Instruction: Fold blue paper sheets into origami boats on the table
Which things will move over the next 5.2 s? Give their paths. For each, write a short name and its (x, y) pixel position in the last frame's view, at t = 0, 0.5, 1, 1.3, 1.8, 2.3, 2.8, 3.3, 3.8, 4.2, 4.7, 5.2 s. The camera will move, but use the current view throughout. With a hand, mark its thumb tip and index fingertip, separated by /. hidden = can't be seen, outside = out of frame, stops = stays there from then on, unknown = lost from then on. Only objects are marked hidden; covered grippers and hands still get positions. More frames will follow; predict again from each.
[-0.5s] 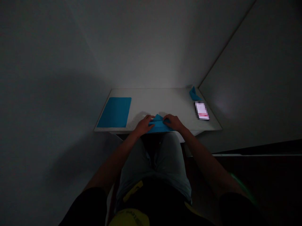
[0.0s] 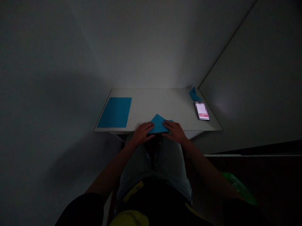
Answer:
blue origami paper: (158, 124) (158, 125) (158, 122) (158, 127) (158, 129) (158, 128) (158, 131) (158, 117) (158, 116) (158, 116) (158, 117) (152, 118)
left hand: (153, 134)/(156, 126) (149, 122)/(149, 121) (148, 119)/(148, 116) (147, 132)/(149, 126) (148, 128)/(149, 124) (147, 129)/(146, 122) (148, 131)/(149, 128) (148, 121)/(146, 119) (151, 122)/(147, 120) (149, 119)/(147, 121) (150, 120)/(148, 121) (151, 121)/(147, 123)
right hand: (164, 132)/(161, 124) (169, 123)/(167, 122) (167, 119)/(165, 115) (170, 132)/(165, 125) (168, 127)/(166, 124) (168, 126)/(167, 122) (170, 132)/(166, 128) (169, 121)/(169, 120) (167, 121)/(166, 118) (167, 119)/(166, 118) (168, 118)/(168, 115) (157, 123)/(153, 118)

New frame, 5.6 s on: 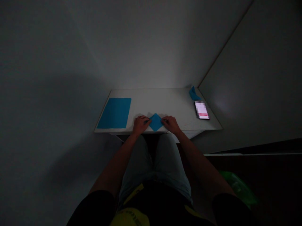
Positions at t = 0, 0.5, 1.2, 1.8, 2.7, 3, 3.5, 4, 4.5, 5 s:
blue origami paper: (156, 122) (156, 122) (156, 119) (156, 116) (157, 117) (157, 118) (158, 118) (158, 113) (158, 116) (156, 118)
left hand: (150, 121)/(150, 121) (152, 124)/(153, 120) (150, 118)/(151, 116) (152, 119)/(152, 116) (152, 120)/(155, 116) (154, 119)/(154, 117) (154, 116)/(154, 117) (148, 112)/(146, 115) (153, 116)/(151, 119) (143, 111)/(145, 117)
right hand: (161, 121)/(160, 120) (159, 127)/(157, 120) (163, 118)/(163, 117) (160, 118)/(162, 119) (164, 119)/(161, 117) (162, 118)/(161, 116) (163, 116)/(163, 117) (168, 113)/(169, 113) (163, 116)/(167, 118) (166, 117)/(165, 116)

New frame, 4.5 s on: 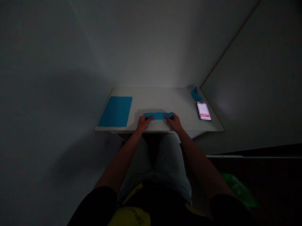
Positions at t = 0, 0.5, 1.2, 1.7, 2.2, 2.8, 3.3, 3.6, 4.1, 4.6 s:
blue origami paper: (159, 116) (157, 117) (182, 95) (190, 94) stops
blue origami paper: (116, 111) (116, 111) (116, 111) (116, 111) (129, 118) (157, 123) (157, 117) (157, 118) (158, 123) (159, 121)
left hand: (154, 116)/(151, 118) (144, 111)/(146, 116) (144, 113)/(147, 115) (144, 116)/(143, 117) (130, 134)/(135, 129) (151, 142)/(149, 124) (147, 122)/(145, 124) (150, 122)/(147, 113) (148, 133)/(151, 126) (149, 121)/(147, 122)
right hand: (164, 116)/(168, 118) (167, 117)/(165, 116) (188, 104)/(186, 103) (190, 102)/(192, 96) (168, 130)/(167, 123) (166, 132)/(162, 126) (166, 121)/(167, 123) (164, 121)/(168, 110) (168, 134)/(164, 125) (170, 123)/(170, 124)

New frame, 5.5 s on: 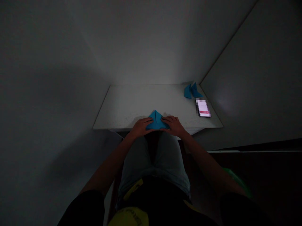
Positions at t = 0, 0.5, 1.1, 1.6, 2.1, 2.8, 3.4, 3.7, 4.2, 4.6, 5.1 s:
blue origami paper: (157, 121) (157, 119) (156, 122) (156, 123) (156, 117) (157, 128) (157, 123) stops
left hand: (154, 130)/(154, 121) (153, 124)/(153, 124) (150, 120)/(151, 116) (147, 132)/(150, 125) (146, 115)/(145, 113) (144, 130)/(147, 126) (147, 123)/(145, 117) (147, 122)/(145, 118) (147, 122)/(147, 116) stops
right hand: (161, 129)/(160, 120) (162, 126)/(161, 122) (164, 120)/(162, 118) (165, 131)/(162, 123) (166, 115)/(166, 113) (169, 130)/(164, 125) (166, 120)/(165, 114) (166, 118)/(166, 116) (167, 117)/(166, 116) (168, 119)/(168, 115) (166, 118)/(165, 115)

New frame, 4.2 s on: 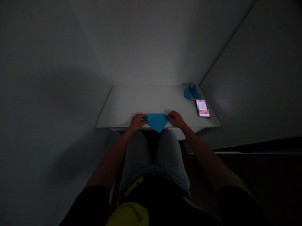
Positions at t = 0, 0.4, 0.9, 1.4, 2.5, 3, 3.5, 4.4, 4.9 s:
blue origami paper: (158, 121) (158, 122) (158, 120) (158, 121) (159, 116) (158, 113) (157, 114) (155, 113) (154, 112)
left hand: (148, 121)/(148, 116) (148, 120)/(149, 119) (147, 119)/(147, 118) (148, 119)/(147, 117) (148, 119)/(148, 117) (152, 118)/(149, 116) (150, 114)/(148, 115) stops
right hand: (167, 116)/(167, 116) (168, 119)/(169, 115) (166, 118)/(166, 115) (166, 117)/(167, 116) (168, 119)/(168, 118) (168, 117)/(168, 114) (165, 117)/(166, 114) (159, 112)/(159, 107) (157, 112)/(158, 104)

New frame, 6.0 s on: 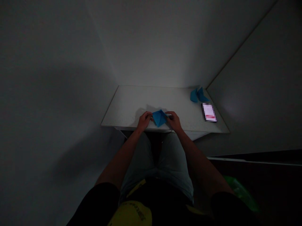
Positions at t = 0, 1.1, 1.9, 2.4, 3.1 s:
left hand: (151, 114)/(151, 114) (157, 120)/(158, 116) (159, 115)/(159, 114) (162, 119)/(160, 117) (163, 121)/(159, 120)
right hand: (165, 117)/(165, 114) (167, 122)/(164, 118) (170, 116)/(170, 114) (172, 115)/(168, 114) (160, 119)/(163, 115)

